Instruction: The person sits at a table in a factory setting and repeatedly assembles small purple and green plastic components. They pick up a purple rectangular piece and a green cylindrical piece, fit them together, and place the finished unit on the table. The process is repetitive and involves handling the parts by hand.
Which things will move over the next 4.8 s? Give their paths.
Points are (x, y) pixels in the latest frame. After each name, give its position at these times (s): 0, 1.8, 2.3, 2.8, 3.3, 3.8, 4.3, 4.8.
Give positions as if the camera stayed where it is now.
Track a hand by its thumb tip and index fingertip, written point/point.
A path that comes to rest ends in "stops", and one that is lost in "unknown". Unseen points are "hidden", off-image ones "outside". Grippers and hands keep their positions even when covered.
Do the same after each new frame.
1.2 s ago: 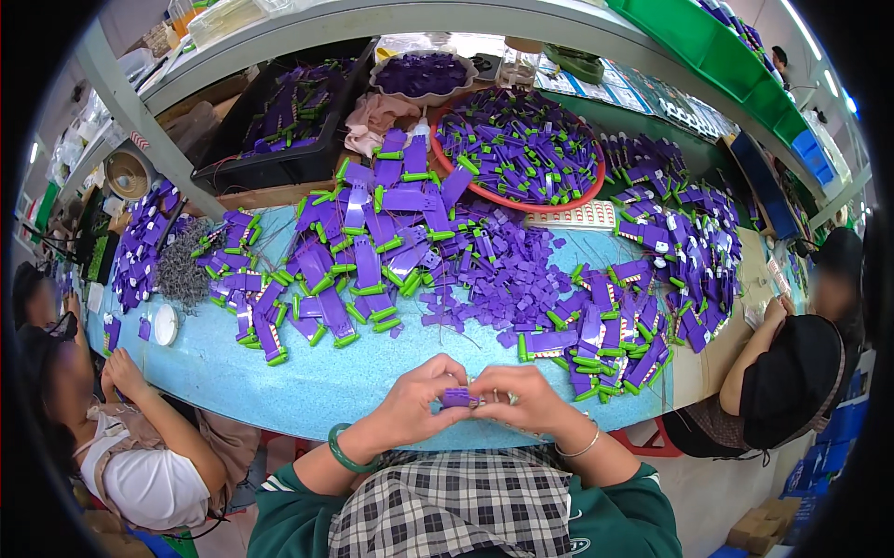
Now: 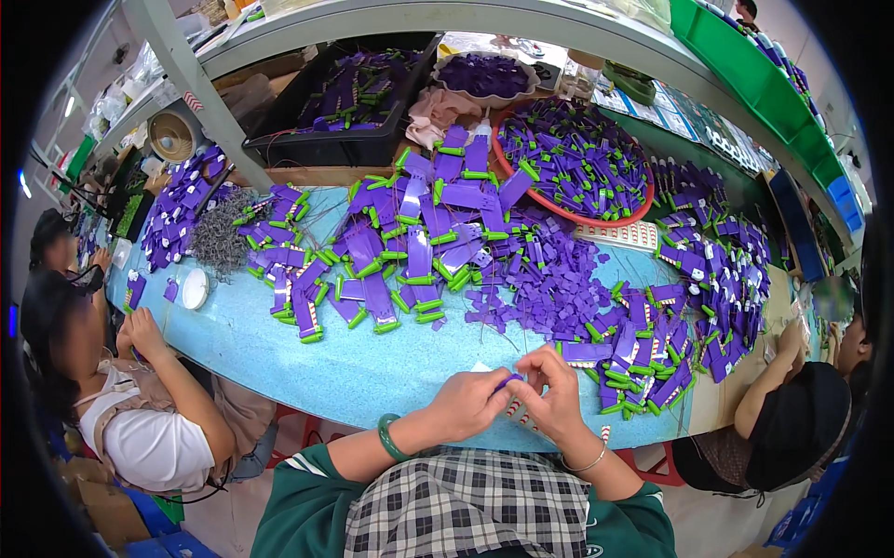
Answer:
purple toy knife body with green guard: hidden (449, 362) (469, 380) (477, 358) (481, 363) (482, 366) (488, 384) (506, 396)
red and white chevron sticker: hidden hidden (494, 379) (505, 366) (501, 371) (501, 374) (498, 390) (518, 407)
left hand: (508, 392)/(507, 386) (453, 369)/(460, 360) (488, 394)/(487, 392) (479, 369)/(489, 348) (482, 377)/(496, 347) (492, 391)/(501, 365) (486, 375)/(502, 394) (507, 399)/(500, 395)
right hand: (510, 375)/(520, 373) (476, 404)/(477, 396) (503, 384)/(505, 366) (496, 380)/(501, 375) (494, 384)/(500, 378) (495, 385)/(504, 384) (482, 398)/(492, 364) (531, 369)/(498, 358)

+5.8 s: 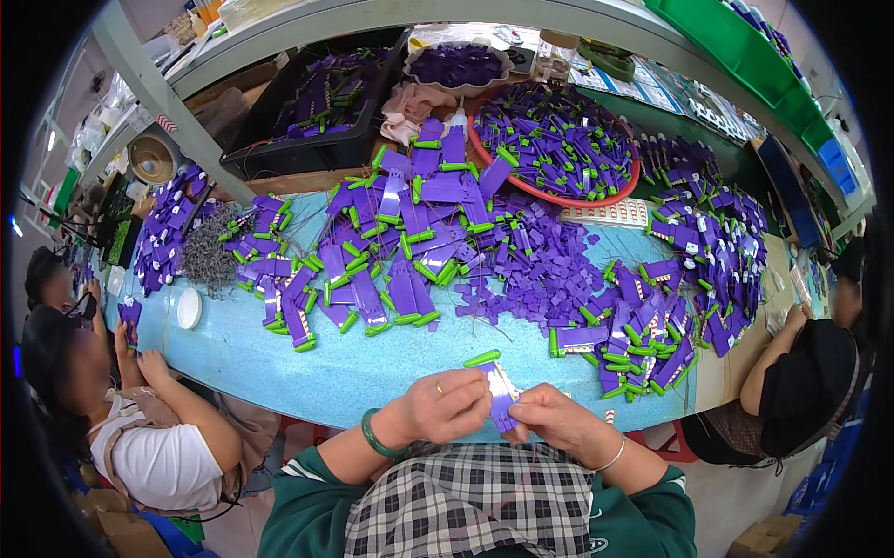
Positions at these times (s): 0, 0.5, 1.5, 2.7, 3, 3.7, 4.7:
purple toy knife body with green guard: (499, 395) (569, 335) (518, 356) (492, 407) (493, 374) (480, 373) (453, 346)
red and white chevron sticker: (510, 388) (585, 334) hidden (502, 402) (502, 369) hidden hidden
left hand: (480, 397)/(483, 400) (510, 289)/(506, 283) (490, 360)/(502, 347) (478, 400)/(481, 394) (471, 370)/(474, 360) (494, 389)/(498, 374) (456, 340)/(465, 340)
right hand: (511, 408)/(513, 430) (567, 345)/(563, 337) (528, 373)/(522, 341) (501, 422)/(479, 379) (501, 384)/(509, 348) (506, 392)/(496, 365) (511, 341)/(504, 333)

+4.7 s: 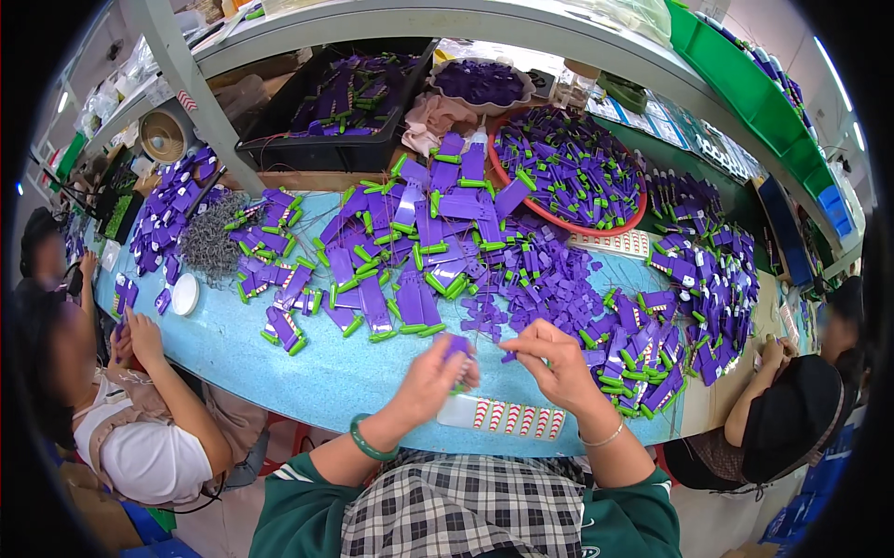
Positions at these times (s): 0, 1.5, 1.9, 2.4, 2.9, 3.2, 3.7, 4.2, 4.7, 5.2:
purple toy knife body with green guard: (458, 359) (576, 387) hidden hidden hidden hidden hidden hidden hidden hidden
purple toy knife body with green guard: (409, 303) (409, 303) (405, 311) (463, 380) (469, 380) (477, 369) (484, 367) (483, 374) (489, 382) (502, 417)
red and white chevron sticker: hidden hidden hidden hidden (495, 382) (507, 373) (500, 377) (502, 381) (504, 385) (499, 418)
left hand: (463, 353)/(470, 354) (493, 361)/(478, 345) (400, 309)/(396, 296) (469, 390)/(474, 375) (486, 390)/(486, 393) (483, 381)/(490, 364) (485, 387)/(496, 356) (495, 397)/(502, 371) (493, 386)/(507, 385) (510, 401)/(510, 422)
right hand: (516, 358)/(510, 350) (583, 360)/(588, 356) (512, 414)/(516, 396) (492, 408)/(487, 399) (511, 386)/(515, 369) (499, 384)/(506, 380) (496, 387)/(503, 385) (496, 390)/(505, 389) (494, 393)/(511, 376) (516, 387)/(495, 381)

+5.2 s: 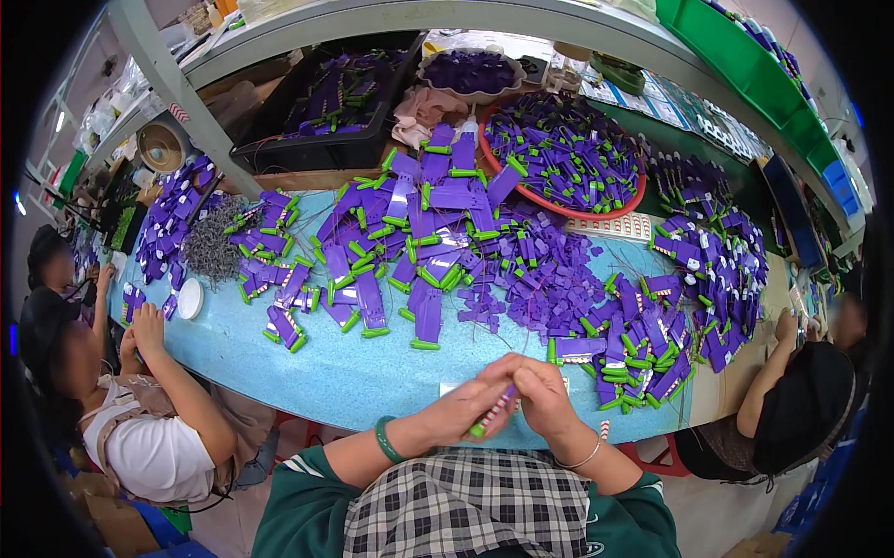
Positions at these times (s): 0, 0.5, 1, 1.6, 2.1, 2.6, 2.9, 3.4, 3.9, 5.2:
purple toy knife body with green guard: (496, 409) (495, 396) (499, 405) (567, 337) (541, 354) (506, 356) (515, 360) (550, 346) (498, 406) (476, 372)
red and white chevron sticker: (496, 410) hidden hidden (579, 339) (555, 354) (542, 359) (533, 362) (567, 345) hidden (490, 367)
left hand: (507, 393)/(508, 414) (480, 402)/(479, 409) (481, 409)/(485, 409) (497, 291)/(495, 287) (472, 289)/(471, 281) (485, 364)/(491, 346) (489, 363)/(492, 351) (480, 385)/(487, 372) (471, 428)/(467, 416) (499, 382)/(502, 375)
right hand: (512, 378)/(491, 373) (503, 375)/(506, 381) (499, 407)/(502, 428) (562, 354)/(560, 343) (539, 375)/(539, 353) (514, 376)/(504, 362) (515, 378)/(515, 355) (546, 363)/(551, 330) (512, 412)/(500, 390) (494, 401)/(499, 363)

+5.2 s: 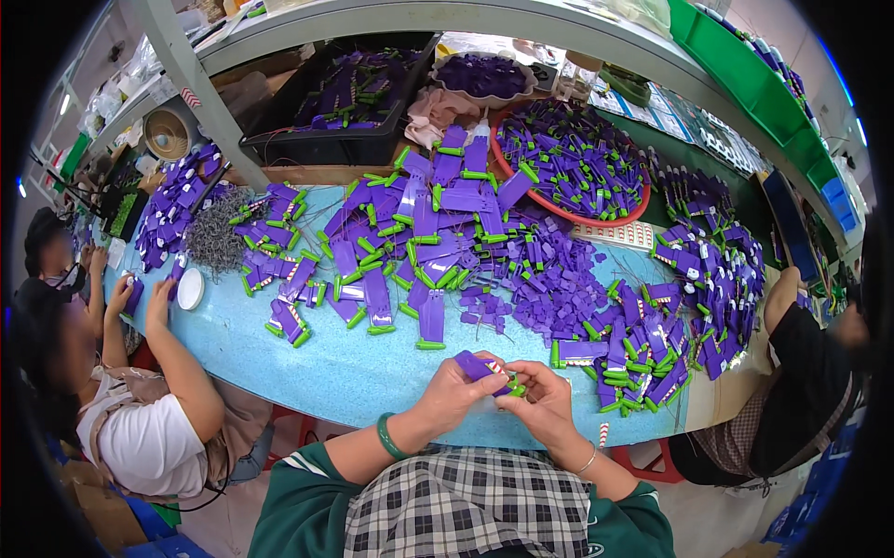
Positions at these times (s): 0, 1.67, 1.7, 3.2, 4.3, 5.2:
purple toy knife body with green guard: (482, 371) (496, 381) (496, 382) hidden hidden hidden
purple toy knife body with green guard: (432, 319) (432, 319) (432, 319) (469, 368) (476, 357) (479, 358)
red and white chevron sticker: hidden hidden hidden (499, 390) (500, 364) (500, 367)
left hand: (504, 382)/(506, 375) (503, 388)/(505, 379) (504, 390)/(505, 380) (469, 376)/(473, 357) (481, 367)/(492, 347) (484, 372)/(495, 348)
right hand: (497, 401)/(504, 363) (510, 374)/(517, 367) (510, 374)/(519, 368) (504, 389)/(503, 378) (499, 374)/(503, 373) (499, 375)/(504, 372)

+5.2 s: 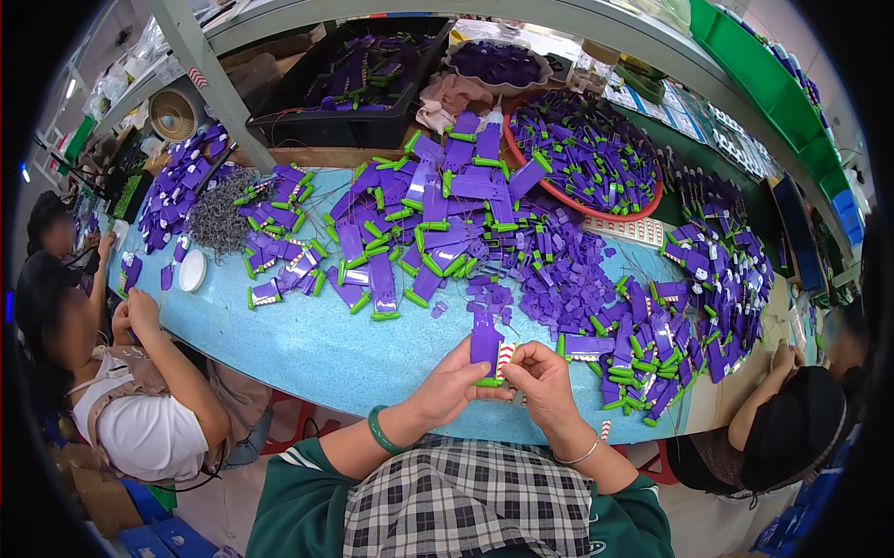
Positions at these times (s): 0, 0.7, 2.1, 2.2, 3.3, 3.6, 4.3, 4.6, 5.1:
purple toy knife body with green guard: (485, 349) (486, 352) (490, 378) (491, 379) (535, 363) (533, 347) (509, 383) (490, 371) (461, 363)
red and white chevron sticker: (506, 359) (504, 361) (508, 373) (507, 372) (543, 353) (550, 349) (516, 377) (500, 364) hidden
left hand: (489, 364)/(501, 339) (496, 372)/(505, 347) (497, 377)/(491, 366) (490, 380)/(488, 374) (518, 373)/(518, 365) (477, 281)/(476, 276) (484, 371)/(493, 357) (500, 381)/(505, 371) (461, 374)/(462, 364)
right hand: (504, 367)/(509, 364) (501, 369)/(508, 365) (528, 352)/(511, 340) (519, 361)/(507, 352) (522, 379)/(527, 367) (538, 364)/(531, 349) (523, 386)/(512, 368) (503, 399)/(512, 380) (505, 359)/(519, 354)

